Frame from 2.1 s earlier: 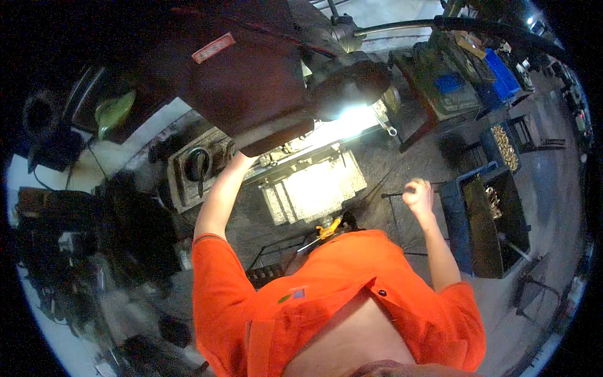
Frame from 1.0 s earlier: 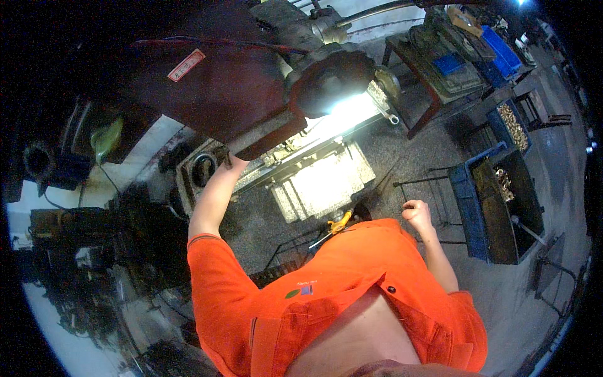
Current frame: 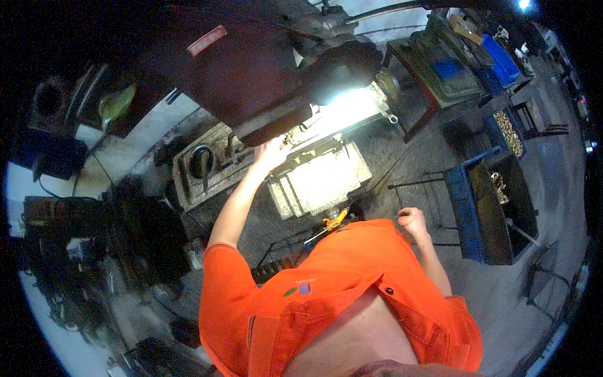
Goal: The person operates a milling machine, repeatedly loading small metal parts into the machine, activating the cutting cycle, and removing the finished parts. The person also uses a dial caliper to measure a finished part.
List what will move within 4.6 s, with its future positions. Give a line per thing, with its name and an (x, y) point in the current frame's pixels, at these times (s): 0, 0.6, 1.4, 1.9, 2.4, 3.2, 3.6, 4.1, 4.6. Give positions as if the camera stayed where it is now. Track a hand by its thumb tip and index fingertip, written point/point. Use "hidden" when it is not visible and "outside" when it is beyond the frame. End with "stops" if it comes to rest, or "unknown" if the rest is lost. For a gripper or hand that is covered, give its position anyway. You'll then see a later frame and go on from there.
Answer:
small brass part: (286, 139) (280, 136) (279, 169) (385, 193) (409, 220) (381, 230) (381, 229) (382, 227) (380, 224)
dial caliper: (511, 223) (511, 223) (511, 223) (502, 222) (491, 182) (400, 200) stops
left hand: (292, 146)/(284, 141) (285, 143)/(282, 135) (275, 174)/(278, 163) (390, 199)/(385, 187) (415, 230)/(415, 213) (387, 235)/(389, 224) (388, 235)/(389, 223) (389, 233)/(390, 224) (387, 228)/(387, 220)
right hand: (401, 219)/(400, 212) (399, 235)/(399, 228) (515, 223)/(518, 222) (510, 230)/(509, 228) (495, 222)/(491, 194) (421, 224)/(406, 213) (417, 227)/(404, 215) (425, 225)/(433, 215) (422, 218)/(427, 211)

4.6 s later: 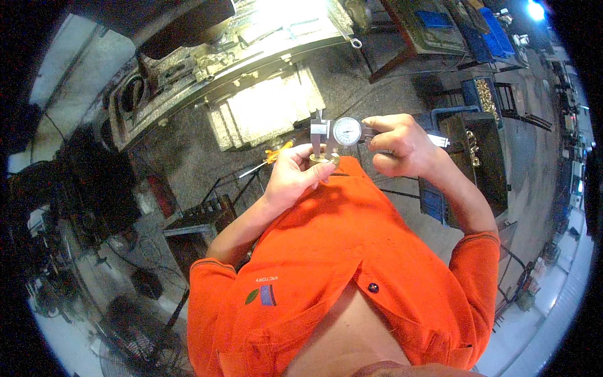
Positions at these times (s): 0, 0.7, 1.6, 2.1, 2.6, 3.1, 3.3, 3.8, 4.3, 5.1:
small brass part: (325, 158) (331, 157) (330, 155) (324, 157) (326, 160) (340, 167) (352, 166) (427, 184) hidden hidden
dial caliper: (348, 132) (352, 131) (351, 130) (346, 132) (350, 138) (366, 148) (376, 147) (480, 178) (476, 233) (459, 169)
left hand: (333, 164)/(335, 154) (338, 162)/(342, 151) (335, 160)/(339, 156) (332, 164)/(335, 157) (334, 166)/(337, 161) (344, 173)/(349, 170) (357, 173)/(360, 169) (429, 195)/(429, 186) (473, 163)/(478, 154) (487, 124)/(483, 140)
right hand: (381, 158)/(387, 149) (384, 158)/(383, 148) (381, 155)/(378, 145) (373, 156)/(375, 149) (374, 166)/(382, 161) (384, 178)/(394, 177) (395, 178)/(405, 177) (472, 207)/(473, 201) (465, 253)/(466, 249) (458, 207)/(463, 204)

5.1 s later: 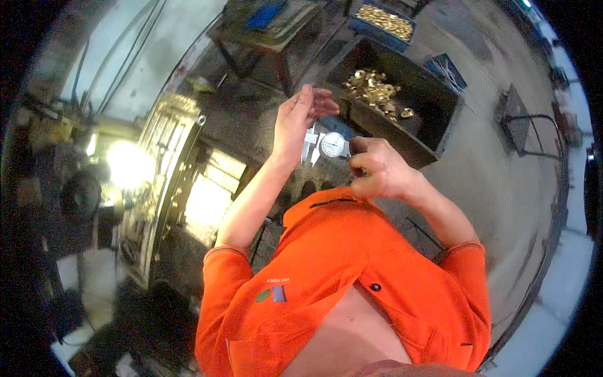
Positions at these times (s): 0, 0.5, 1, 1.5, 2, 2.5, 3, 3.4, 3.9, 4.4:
dial caliper: (333, 145) (305, 167) (307, 178) (260, 153) (227, 134) (233, 105) (341, 75) (382, 88) (390, 105) (388, 105)
flat blue plastic case: (264, 16) (264, 16) (264, 16) (264, 16) (264, 16) (264, 16) (264, 16) (261, 19) (259, 18) (264, 35)
left hand: (307, 86)/(329, 96) (265, 125)/(287, 124) (259, 145)/(282, 138) (215, 137)/(231, 130) (201, 127)/(213, 123) (210, 104)/(214, 102) (243, 67)/(241, 60) (259, 33)/(243, 21) (255, 35)/(241, 30) (253, 56)/(240, 49)
right hand: (362, 179)/(365, 170) (337, 193)/(342, 180) (345, 195)/(341, 187) (297, 167)/(297, 154) (259, 139)/(259, 133) (264, 112)/(265, 107) (353, 98)/(351, 95) (389, 107)/(385, 102) (394, 119)/(395, 118) (393, 121)/(392, 119)

